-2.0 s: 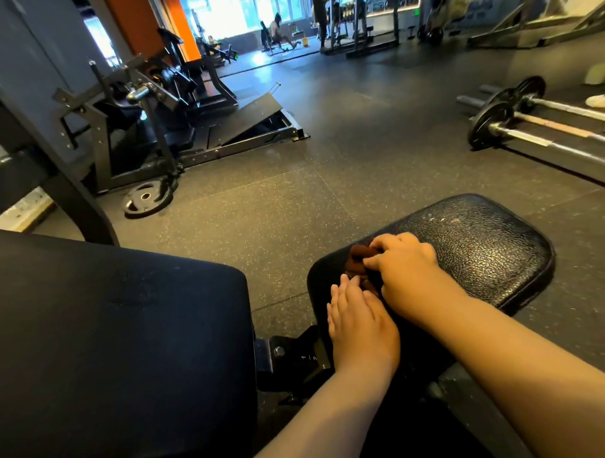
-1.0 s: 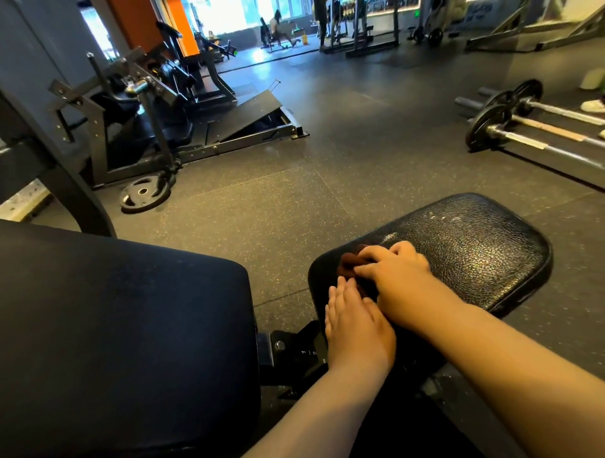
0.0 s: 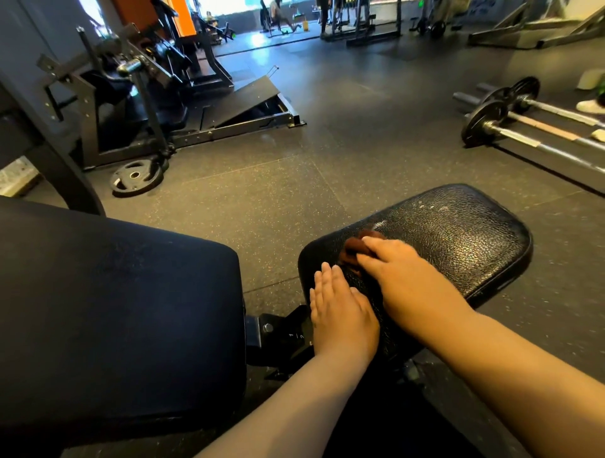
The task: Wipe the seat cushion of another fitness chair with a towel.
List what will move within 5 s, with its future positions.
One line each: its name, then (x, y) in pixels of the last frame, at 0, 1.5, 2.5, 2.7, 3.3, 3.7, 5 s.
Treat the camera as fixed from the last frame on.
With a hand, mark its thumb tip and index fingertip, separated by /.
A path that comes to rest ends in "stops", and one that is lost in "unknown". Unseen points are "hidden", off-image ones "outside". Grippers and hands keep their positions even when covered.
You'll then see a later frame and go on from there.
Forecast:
small brown towel: (360, 248) (372, 250) (339, 274) (342, 262) (322, 260) (379, 257) (366, 248)
left hand: (350, 285)/(331, 259) (366, 280)/(352, 259) (320, 294)/(305, 288) (362, 273)/(351, 247) (342, 274)/(324, 257) (392, 279)/(386, 256) (391, 265)/(371, 237)
right hand: (371, 280)/(358, 254) (392, 274)/(383, 257) (376, 270)/(380, 237) (380, 275)/(380, 237) (412, 270)/(399, 232) (424, 261)/(412, 219) (432, 261)/(421, 224)

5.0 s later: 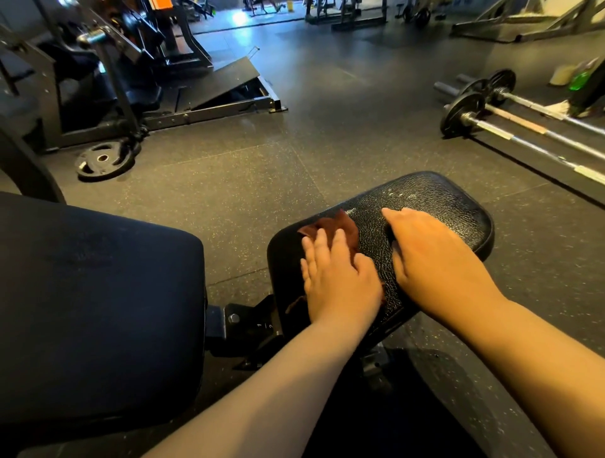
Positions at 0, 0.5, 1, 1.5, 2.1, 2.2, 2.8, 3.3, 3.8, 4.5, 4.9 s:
small brown towel: (333, 236) (299, 248) (329, 242) (353, 230) (363, 223) (373, 222) (379, 218) (327, 224) (329, 228) (342, 225) (370, 219)
left hand: (357, 254)/(339, 225) (314, 255)/(293, 241) (340, 252)/(324, 227) (366, 244)/(356, 215) (374, 237)/(364, 206) (380, 239)/(377, 207) (384, 236)/(383, 201) (341, 233)/(320, 213) (336, 231)/(318, 213) (353, 230)/(326, 214) (375, 231)/(368, 200)
right hand: (398, 249)/(388, 212) (396, 261)/(384, 233) (391, 255)/(383, 229) (399, 248)/(393, 225) (411, 248)/(404, 223) (410, 248)/(404, 223) (422, 242)/(413, 221) stops

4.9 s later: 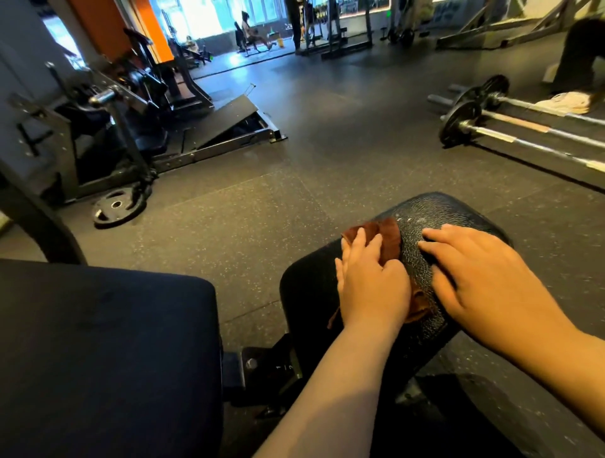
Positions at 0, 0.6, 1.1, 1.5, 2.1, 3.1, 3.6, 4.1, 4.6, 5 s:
small brown towel: (381, 247) (353, 251) (365, 244) (394, 227) (391, 238) (387, 240) (390, 232) (371, 230) (381, 229) (381, 235)
left hand: (389, 261)/(377, 228) (363, 258)/(335, 240) (365, 246)/(353, 228) (412, 241)/(402, 217) (401, 250)/(396, 223) (397, 255)/(392, 225) (402, 248)/(396, 214) (388, 236)/(375, 219) (395, 233)/(380, 216) (375, 230)/(368, 218)
right hand: (435, 270)/(426, 247) (433, 271)/(422, 246) (440, 272)/(428, 246) (441, 267)/(425, 241) (438, 269)/(424, 241) (437, 268)/(423, 241) (437, 269)/(425, 242) (442, 270)/(430, 243) (453, 267)/(442, 239) (450, 267)/(440, 237)

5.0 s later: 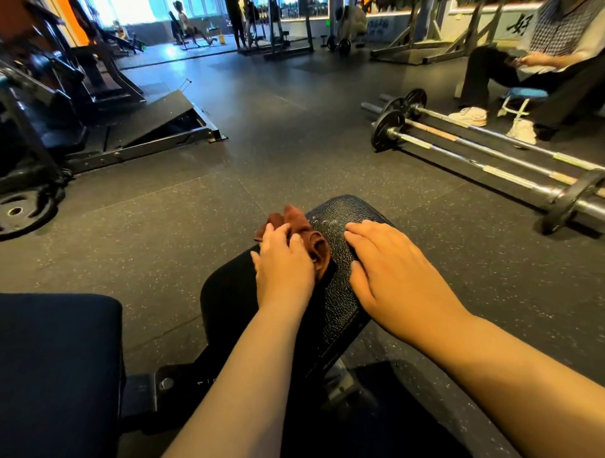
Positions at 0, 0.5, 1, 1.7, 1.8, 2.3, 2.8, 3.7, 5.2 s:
small brown towel: (300, 237) (307, 235) (340, 221) (296, 230) (305, 225) (288, 228) (273, 233) (289, 222) (306, 244)
left hand: (293, 233)/(288, 221) (298, 231)/(295, 221) (336, 224)/(352, 222) (288, 253)/(275, 231) (285, 254)/(274, 233) (280, 259)/(275, 240) (276, 271)/(267, 245) (252, 278)/(247, 255) (283, 293)/(271, 261)
right hand: (356, 266)/(350, 238) (364, 264)/(356, 234) (333, 262)/(334, 219) (315, 260)/(308, 245) (334, 239)/(326, 228) (316, 247)/(301, 233) (286, 257)/(274, 236) (299, 250)/(284, 214) (338, 268)/(315, 246)

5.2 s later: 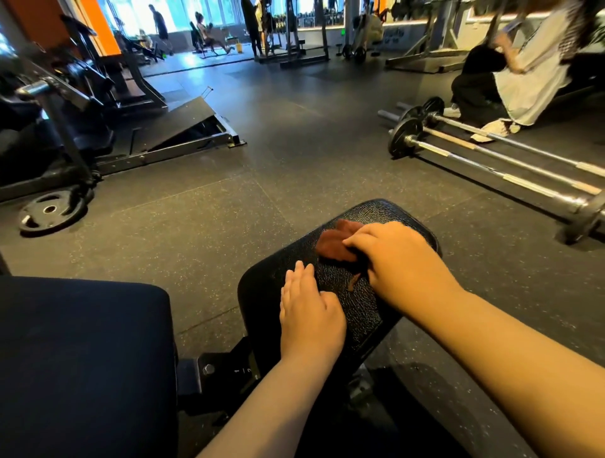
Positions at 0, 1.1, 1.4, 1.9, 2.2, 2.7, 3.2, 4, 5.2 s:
small brown towel: (341, 243) (348, 264) (343, 266) (352, 288) (279, 301) (270, 323) (274, 323) (307, 291) (318, 230)
left hand: (320, 288)/(307, 259) (350, 261)/(319, 247) (345, 280)/(323, 249) (351, 307)/(342, 259) (277, 320)/(264, 291) (265, 343)/(250, 314) (266, 346)/(254, 315) (326, 294)/(315, 270) (289, 292)/(276, 271)
right hand: (372, 266)/(349, 246) (378, 259)/(350, 238) (385, 263)/(359, 240) (385, 268)/(357, 239) (374, 284)/(351, 254) (367, 296)/(350, 266) (362, 293)/(347, 264) (323, 298)/(311, 277) (326, 244)/(321, 222)

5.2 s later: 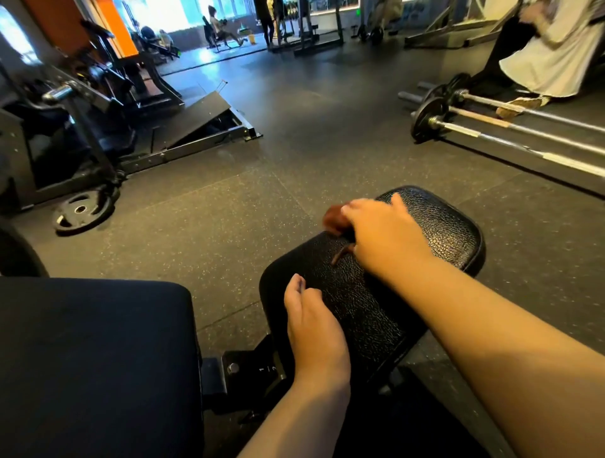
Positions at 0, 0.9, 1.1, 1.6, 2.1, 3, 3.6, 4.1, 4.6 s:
small brown towel: (341, 222) (353, 222) (366, 232) (408, 266) (475, 237) (466, 265) (475, 265) (464, 282) (464, 279)
left hand: (313, 290)/(298, 267) (339, 293)/(327, 258) (364, 292)/(355, 251) (376, 297)/(371, 258) (376, 298)/(373, 260) (415, 283)/(430, 243) (416, 290)/(440, 253) (417, 299)/(436, 259) (418, 300)/(438, 260)
right hand: (351, 237)/(344, 213) (360, 248)/(351, 229) (380, 250)/(364, 214) (433, 295)/(416, 255) (470, 273)/(492, 230) (455, 280)/(492, 253) (470, 282)/(493, 263) (461, 294)/(490, 274) (460, 294)/(490, 274)

